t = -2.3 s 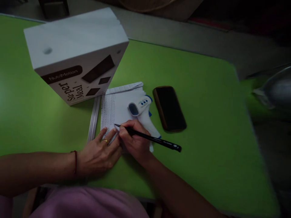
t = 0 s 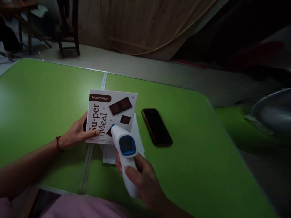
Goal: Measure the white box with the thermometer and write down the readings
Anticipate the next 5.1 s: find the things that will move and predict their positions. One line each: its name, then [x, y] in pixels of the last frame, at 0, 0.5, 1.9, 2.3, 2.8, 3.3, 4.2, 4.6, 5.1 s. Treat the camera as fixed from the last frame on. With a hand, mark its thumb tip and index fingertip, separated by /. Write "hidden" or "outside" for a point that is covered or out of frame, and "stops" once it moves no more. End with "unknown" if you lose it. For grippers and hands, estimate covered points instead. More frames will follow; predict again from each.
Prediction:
white NutriMotion Super Meal box: [110, 117] [111, 117] [110, 116] [112, 117] [86, 95] [89, 91] stops
white and blue infrared thermometer: [126, 156] [121, 156] [149, 142] [140, 128] [139, 131] stops
black pen: [124, 153] [124, 153] [124, 153] [124, 153] [124, 153] [124, 144] [136, 150] stops
left hand: [100, 133]/[101, 117] [100, 134]/[100, 116] [99, 133]/[100, 116] [98, 130]/[96, 117] [84, 115]/[76, 103] [96, 139]/[102, 136] [104, 153]/[108, 145] stops
right hand: [120, 164]/[114, 153] [112, 163]/[112, 160] [153, 141]/[135, 136] [132, 130]/[136, 130] [120, 141]/[121, 136] [121, 142]/[122, 132] [117, 142]/[116, 143] stops

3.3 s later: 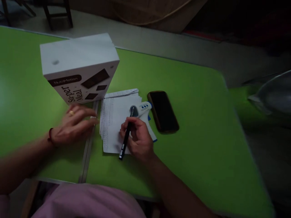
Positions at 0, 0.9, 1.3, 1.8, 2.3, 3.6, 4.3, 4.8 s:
black pen: [126, 134] [140, 140] [139, 140] [140, 139] [140, 140] [143, 139] [143, 139] [140, 145]
left hand: [94, 129]/[101, 126] [103, 143]/[107, 134] stops
right hand: [122, 131]/[123, 120] [117, 131]/[116, 132] [117, 131]/[116, 132] [119, 130]/[117, 132] [118, 130]/[117, 133] [121, 130]/[120, 132] [121, 130]/[120, 132] [122, 130]/[118, 131]

